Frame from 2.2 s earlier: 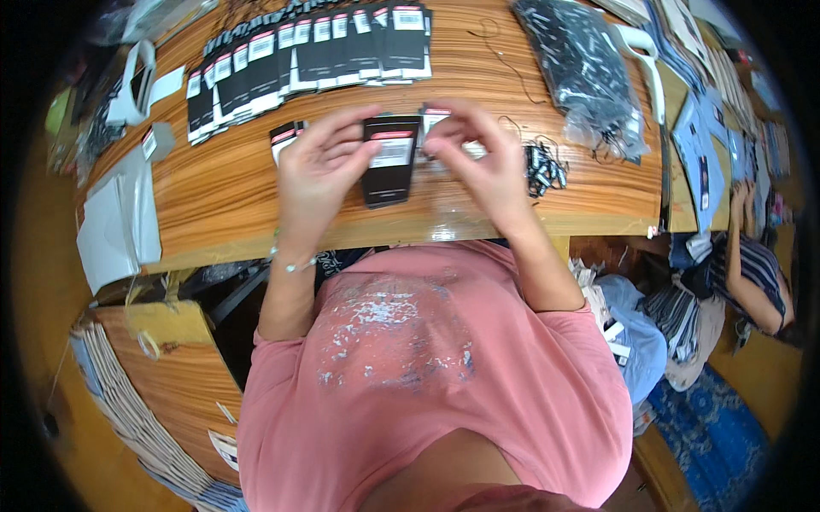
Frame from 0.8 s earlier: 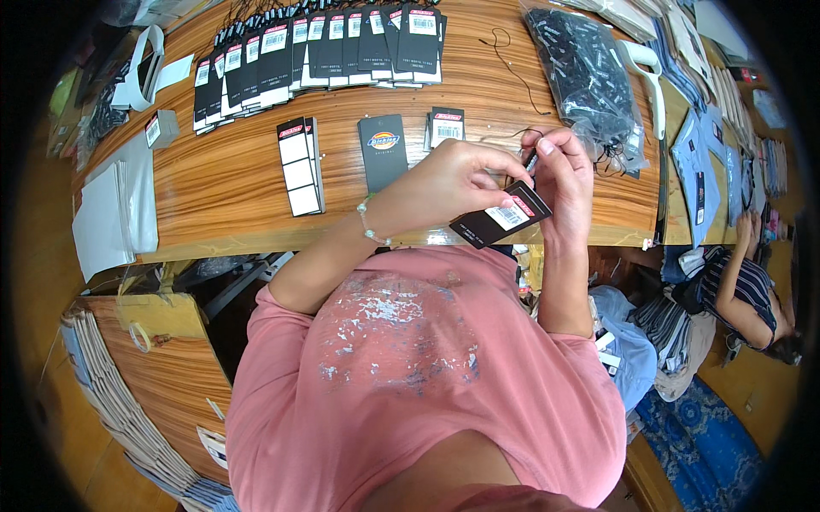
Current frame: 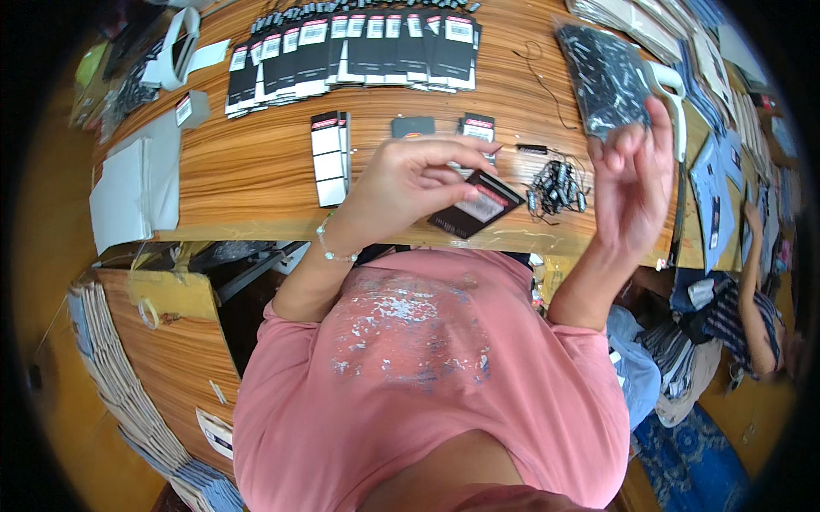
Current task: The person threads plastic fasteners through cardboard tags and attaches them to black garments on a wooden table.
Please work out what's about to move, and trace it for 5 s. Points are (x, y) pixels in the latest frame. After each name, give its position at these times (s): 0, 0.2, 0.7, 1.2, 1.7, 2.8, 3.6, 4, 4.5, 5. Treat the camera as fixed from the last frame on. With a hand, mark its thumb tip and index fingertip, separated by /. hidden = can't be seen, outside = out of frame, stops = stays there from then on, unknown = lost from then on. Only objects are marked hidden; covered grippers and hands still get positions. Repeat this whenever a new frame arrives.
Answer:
black hang tag with barcode label: (477, 206) (456, 153) (448, 136) (452, 126) (451, 133) (451, 121) (411, 101) (412, 117) (421, 129) (408, 140)
black string fastener with plastic seal: (533, 148) (588, 166) (524, 125) (515, 156) (482, 149) (456, 157) (454, 159) (472, 130) (435, 157) (422, 170)
left hand: (471, 192)/(488, 170) (440, 152)/(450, 129) (435, 133)/(435, 100) (431, 131)/(433, 97) (440, 128)/(437, 94) (444, 134)/(449, 105) (425, 142)/(450, 128) (424, 164)/(439, 153) (340, 143)/(334, 105) (321, 138)/(310, 114)
right hand: (649, 147)/(648, 105) (601, 166)/(596, 137) (534, 129)/(529, 107) (545, 126)/(534, 109) (493, 124)/(499, 115) (470, 122)/(480, 121) (467, 133)/(462, 101) (509, 96)/(502, 89) (474, 124)/(475, 112) (437, 146)/(434, 116)

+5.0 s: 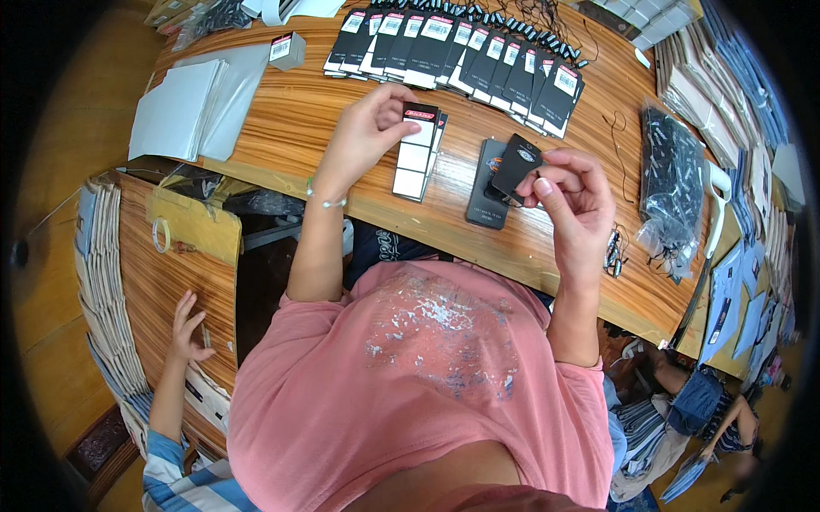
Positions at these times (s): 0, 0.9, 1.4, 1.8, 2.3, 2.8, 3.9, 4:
black hang tag with barcode label: (515, 166) (531, 157) (530, 166) (523, 181) (509, 183) (508, 168) (533, 165) (528, 162)
black string fastener with plastic seal: (518, 197) (521, 187) (530, 188) (533, 191) (536, 192) (544, 170) (522, 145) (513, 137)
long white tag with black and red top: (414, 151) (502, 169) (544, 161) (549, 163) (506, 116) (539, 126) (554, 166) (547, 163)
left hand: (420, 129)/(416, 102) (503, 175)/(507, 157) (515, 172)/(525, 159) (519, 169)/(529, 158) (511, 169)/(535, 165) (507, 149)/(525, 146) (520, 155)/(519, 133) (517, 152)/(517, 128)
right hand: (538, 182)/(544, 155) (535, 174)/(550, 162) (546, 171)/(561, 149) (546, 170)/(561, 151) (556, 169)/(546, 160) (603, 156)/(592, 151) (631, 170)/(633, 145) (627, 170)/(631, 144)

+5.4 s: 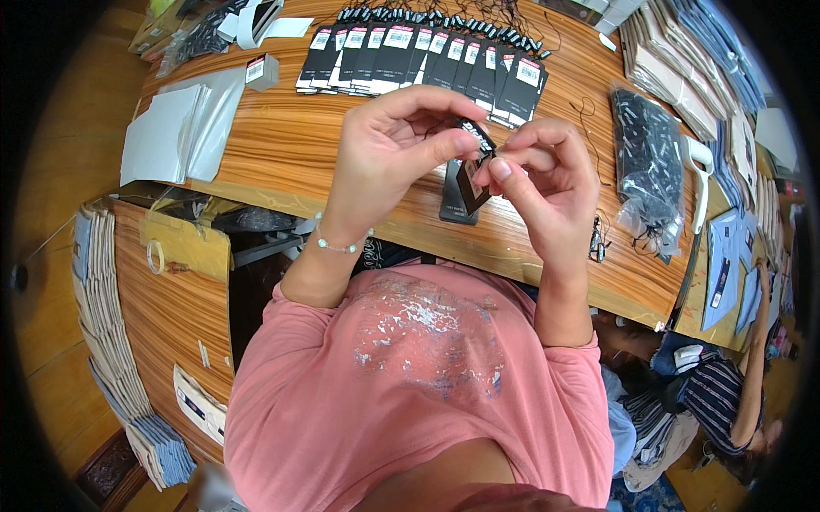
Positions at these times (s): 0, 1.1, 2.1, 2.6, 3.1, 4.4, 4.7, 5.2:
black hang tag with barcode label: (471, 184) (466, 200) (475, 169) (454, 138) (423, 59) stops
black string fastener with plastic seal: (477, 136) (492, 167) (548, 123) (527, 63) outside hidden hidden hidden
long white tag with black and red top: (477, 187) (468, 203) (477, 161) (443, 147) (417, 68) hidden hidden hidden
black hang tag with logo: (457, 192) (457, 192) (457, 192) (457, 192) (457, 192) (457, 192) (457, 192) (471, 164)
left hand: (467, 137)/(473, 110) (487, 169)/(491, 148) (487, 180)/(477, 134) (461, 103)/(470, 85) (427, 30)/(429, 21) (402, 84)/(402, 63) (419, 149)/(417, 118) (470, 174)/(471, 139)
right hand: (497, 166)/(510, 144) (505, 185)/(530, 156) (541, 131)/(515, 126) (590, 33)/(572, 43) outside outside outside (534, 177)/(538, 157)

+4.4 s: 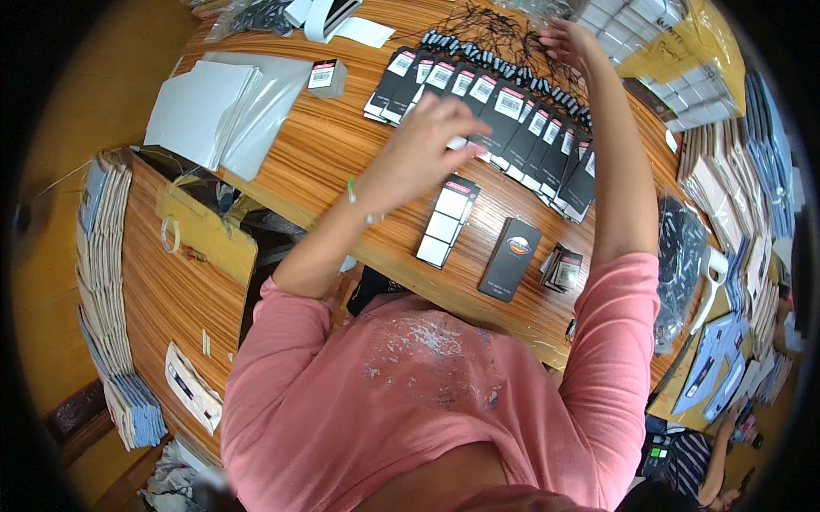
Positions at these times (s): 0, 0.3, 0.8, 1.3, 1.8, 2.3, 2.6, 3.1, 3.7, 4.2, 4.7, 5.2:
black hang tag with logo: (510, 259) (510, 259) (510, 257) (512, 272) (506, 255) (519, 293) (551, 330) (532, 325) (546, 244) (547, 234) (556, 235) (561, 241)
small barcode tag: (565, 270) (565, 270) (565, 266) (540, 273) (525, 253) (539, 295) (571, 337) (551, 332) (560, 253) (556, 250) (564, 251) hidden
black string fastener with plastic seal: hidden hidden hidden hidden (601, 319) (631, 328) (612, 334) (576, 298) (569, 313) (550, 287) (549, 285) (536, 283)
left hand: (480, 153)/(484, 128) (480, 227)/(486, 195) (517, 256)/(527, 222) (520, 258)/(529, 239) (510, 246)/(519, 224) (529, 285)/(542, 267) (564, 328)/(580, 318) (549, 323)/(559, 311) (543, 246)/(557, 221) (536, 240)/(551, 218) (542, 248)/(555, 230) (539, 258)/(555, 243)
right hand: (556, 20)/(547, 24) (597, 74)/(582, 69) (569, 266)/(578, 248) (542, 270)/(565, 254) (607, 314)/(611, 315) (635, 321)/(637, 316) (624, 320)/(631, 313) (649, 284)/(636, 268) (587, 279)/(583, 268) (555, 263)/(556, 261) (560, 259)/(560, 260) (567, 258)/(551, 275)

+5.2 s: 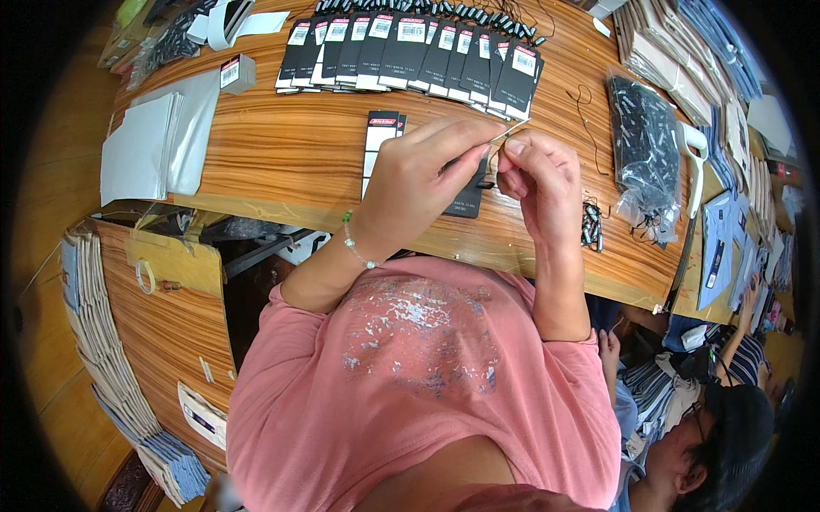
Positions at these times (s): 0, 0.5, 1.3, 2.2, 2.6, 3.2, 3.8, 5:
black hang tag with logo: (505, 134) (503, 134) (499, 138) (490, 147) (491, 155) (482, 173) (466, 151) (472, 151)
black string fastener with plastic seal: (488, 182) (493, 171) hidden (499, 187) (487, 201) (495, 189) (498, 184) (471, 170)
long white tag with black and red top: (378, 146) (378, 146) (378, 146) (378, 146) (378, 146) (378, 146) (378, 146) (449, 141)
left hand: (480, 153)/(491, 129) (476, 149)/(487, 129) (479, 156)/(490, 135) (473, 162)/(484, 137) (477, 171)/(485, 146) (471, 168)/(482, 154) (426, 163)/(438, 146) (451, 154)/(446, 134)
right hand: (512, 143)/(502, 168) (513, 143)/(503, 165) (505, 147)/(495, 169) (491, 160)/(488, 160) (499, 168)/(509, 162) (500, 177)/(502, 164) (535, 172)/(528, 167) (476, 156)/(503, 129)

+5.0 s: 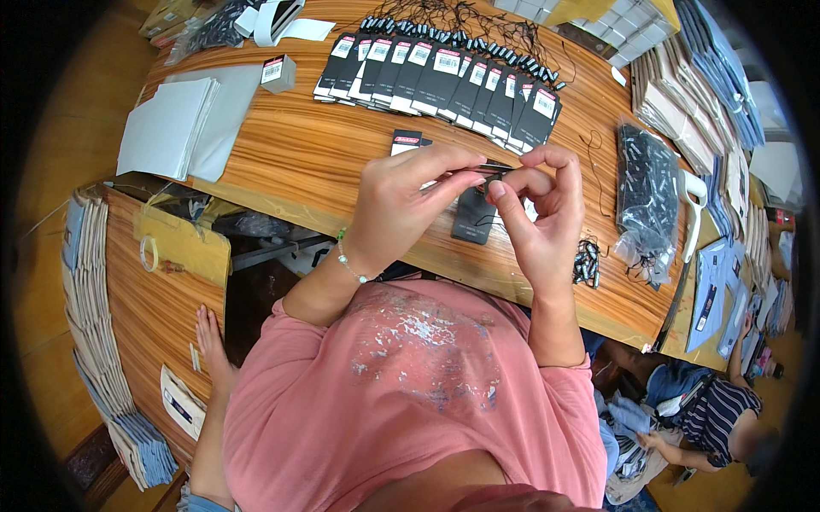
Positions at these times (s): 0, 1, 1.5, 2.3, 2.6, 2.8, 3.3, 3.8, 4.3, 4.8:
black hang tag with logo: (493, 179) (488, 175) (484, 203) (501, 212) (482, 236) (455, 247) (401, 222) (397, 218) (385, 220) (434, 206)
black string fastener with plastic seal: (491, 196) (489, 206) (490, 209) (492, 215) (490, 213) (494, 211) (399, 176) (397, 174) (381, 175) hidden
long white tag with black and red top: (474, 168) (480, 179) (435, 136) (496, 203) (499, 243) (466, 256) (404, 228) (401, 225) (388, 226) (432, 207)
left hand: (475, 179)/(473, 161) (470, 186)/(478, 174) (467, 195)/(485, 188) (460, 180)/(476, 174) (482, 223)/(494, 178) (452, 199)/(474, 197) (378, 159)/(401, 152) (373, 159)/(394, 149) (356, 159)/(379, 153) (448, 171)/(462, 162)
right hand: (496, 184)/(523, 163) (497, 181)/(513, 149) (503, 175)/(495, 172) (610, 147)/(594, 133) (608, 144)/(594, 135) (595, 156)/(581, 149) (651, 399)/(649, 387) (596, 330)/(592, 329) (597, 332)/(593, 334) (654, 320)/(642, 328)

